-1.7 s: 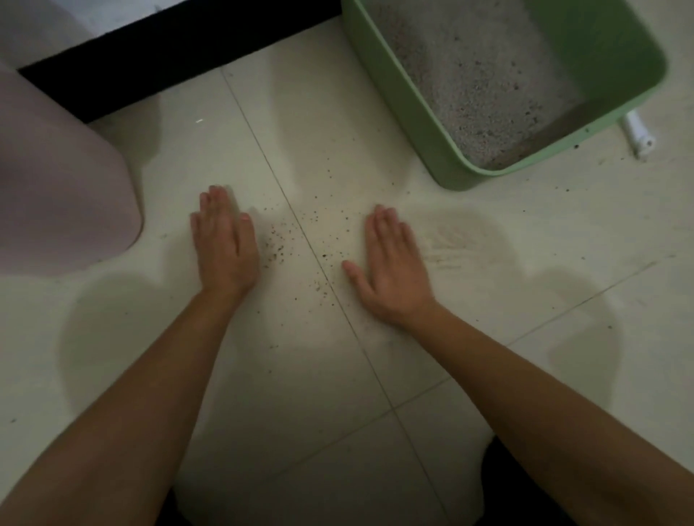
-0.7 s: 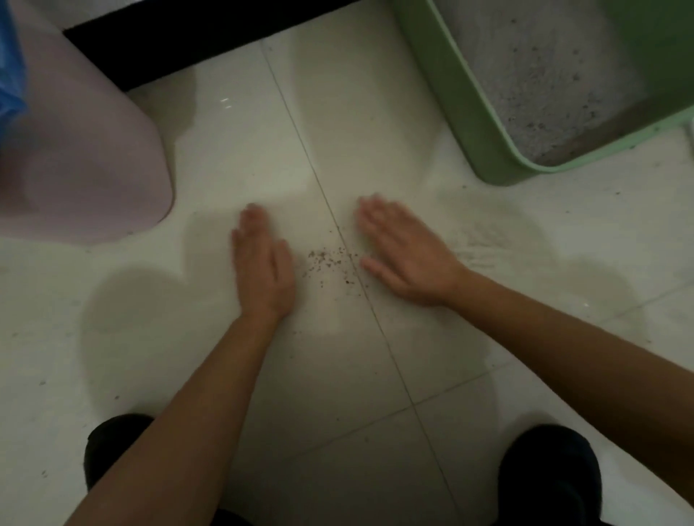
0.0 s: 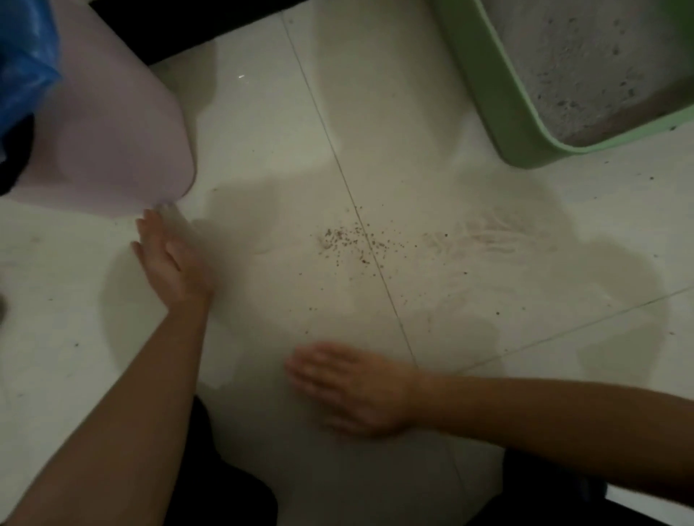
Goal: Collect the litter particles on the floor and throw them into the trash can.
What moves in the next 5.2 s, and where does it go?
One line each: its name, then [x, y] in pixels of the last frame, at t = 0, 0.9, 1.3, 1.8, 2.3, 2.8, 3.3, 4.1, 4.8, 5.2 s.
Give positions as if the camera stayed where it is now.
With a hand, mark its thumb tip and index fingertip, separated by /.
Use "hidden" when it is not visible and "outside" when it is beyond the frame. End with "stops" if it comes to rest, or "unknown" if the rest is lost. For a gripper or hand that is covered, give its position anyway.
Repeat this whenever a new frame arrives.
dark litter particles: [349, 242] [392, 250] [394, 251] [410, 248] [407, 257] [372, 238] [412, 254] [389, 226] [360, 242] [372, 241]
left hand: [162, 238]/[148, 217] [377, 248]/[373, 200] [388, 213]/[379, 171] [400, 216]/[393, 172] [403, 217]/[402, 178] [327, 226]/[313, 187] [409, 262]/[416, 219] [383, 273]/[375, 223] [311, 235]/[315, 215] [343, 246]/[341, 228]
right hand: [322, 413]/[295, 367] [452, 245]/[494, 210] [546, 194]/[590, 164] [642, 116]/[650, 108] [443, 246]/[450, 209] [468, 216]/[509, 177] [426, 294]/[488, 247] [405, 269]/[426, 215] [368, 244]/[375, 240] [387, 234]/[388, 230]

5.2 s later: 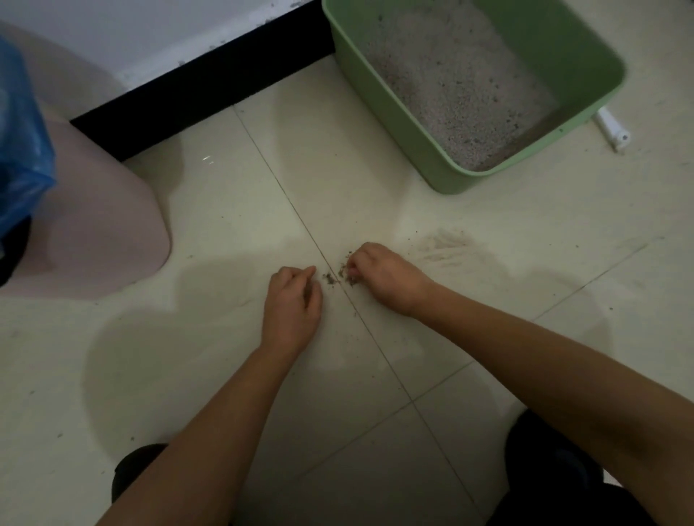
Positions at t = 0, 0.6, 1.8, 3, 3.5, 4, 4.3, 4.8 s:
dark litter particles: [339, 277] [353, 267] hidden [327, 279] [354, 283] [338, 287] stops
left hand: [314, 285]/[310, 270] [354, 283]/[350, 280] outside [291, 269]/[273, 245] [361, 309]/[338, 269] [274, 290]/[259, 270] [283, 294]/[283, 280] [316, 290]/[312, 281]
right hand: [351, 267]/[352, 264] [393, 231]/[396, 232] outside [332, 317]/[331, 256] [385, 305]/[398, 239] [339, 315]/[342, 264] [338, 290]/[335, 272] [347, 278]/[349, 272]

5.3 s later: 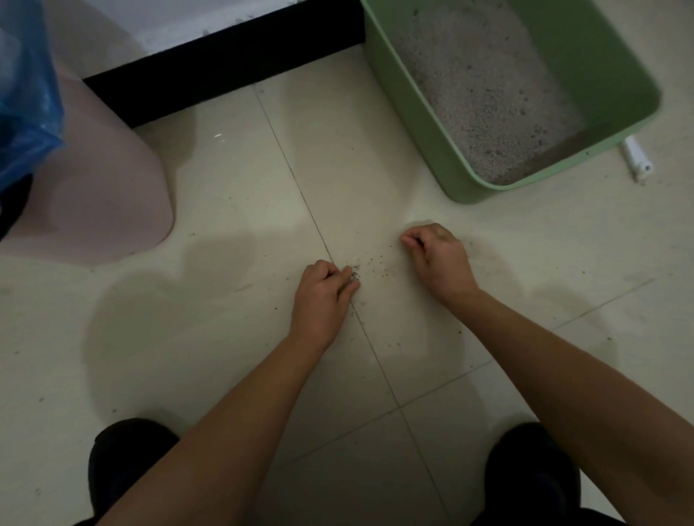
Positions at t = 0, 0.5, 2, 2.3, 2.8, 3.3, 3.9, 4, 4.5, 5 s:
dark litter particles: [357, 272] [341, 280] [341, 280] [333, 289] [348, 284] [338, 278] [355, 284] [360, 285] [356, 283] hidden
left hand: [352, 284]/[345, 275] [242, 215]/[250, 214] [300, 279]/[288, 245] [317, 333]/[290, 294] [346, 316]/[334, 276] [289, 291]/[277, 266] [348, 285]/[340, 275] [354, 289]/[346, 280] [332, 307]/[346, 296] outside
right hand: [408, 239]/[409, 238] [340, 159]/[342, 163] [375, 282]/[383, 243] [345, 320]/[354, 266] [368, 294]/[371, 256] [342, 280]/[342, 272] [393, 262]/[396, 262] [401, 260]/[405, 259] [386, 240]/[392, 240] outside

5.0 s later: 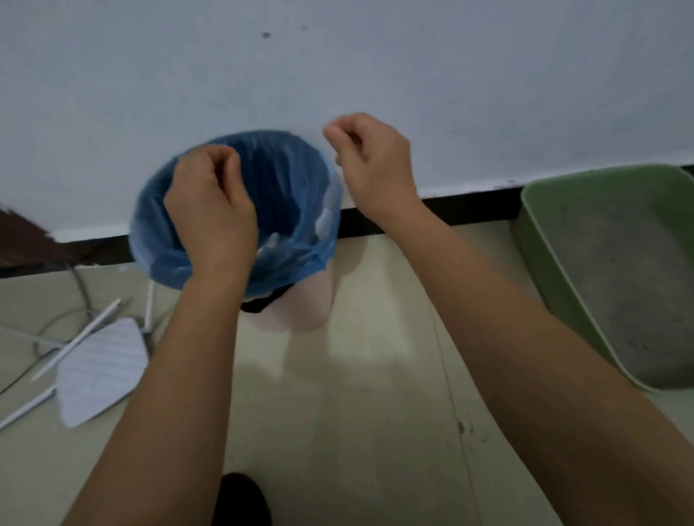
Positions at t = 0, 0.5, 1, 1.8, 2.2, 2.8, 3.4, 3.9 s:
dark litter particles: hidden hidden hidden [475, 430] [463, 425] [459, 422] hidden hidden
left hand: [222, 154]/[227, 157] [222, 190]/[214, 176] [260, 195]/[257, 146] [463, 471]/[454, 413] [429, 432]/[422, 398] [417, 399]/[413, 384] [349, 224]/[350, 209] [208, 168]/[210, 164]
right hand: [332, 132]/[328, 141] [277, 182]/[288, 193] [371, 193]/[360, 176] [512, 460]/[534, 408] [469, 462]/[475, 416] [464, 423]/[466, 422] [412, 190]/[409, 198] [295, 171]/[283, 171]

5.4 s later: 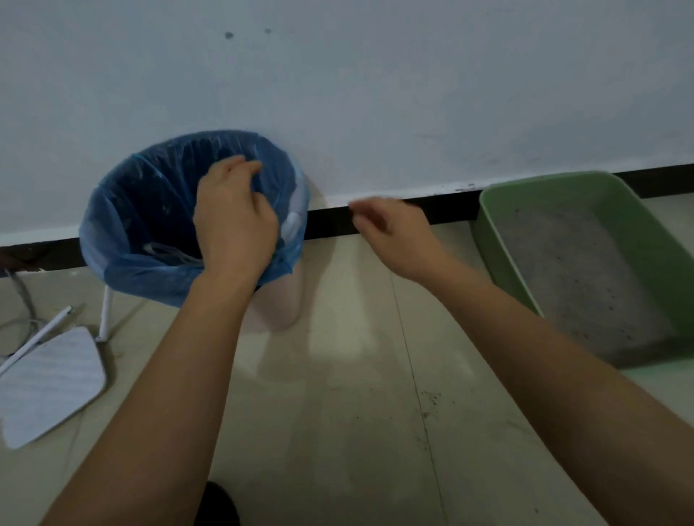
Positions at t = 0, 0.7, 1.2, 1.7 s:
left hand: [245, 188]/[249, 160] [375, 405]/[381, 383] [377, 383]/[386, 366] [188, 163]/[195, 149]
right hand: [358, 220]/[352, 206] [428, 419]/[432, 401] [430, 401]/[432, 405] [300, 143]/[296, 137]

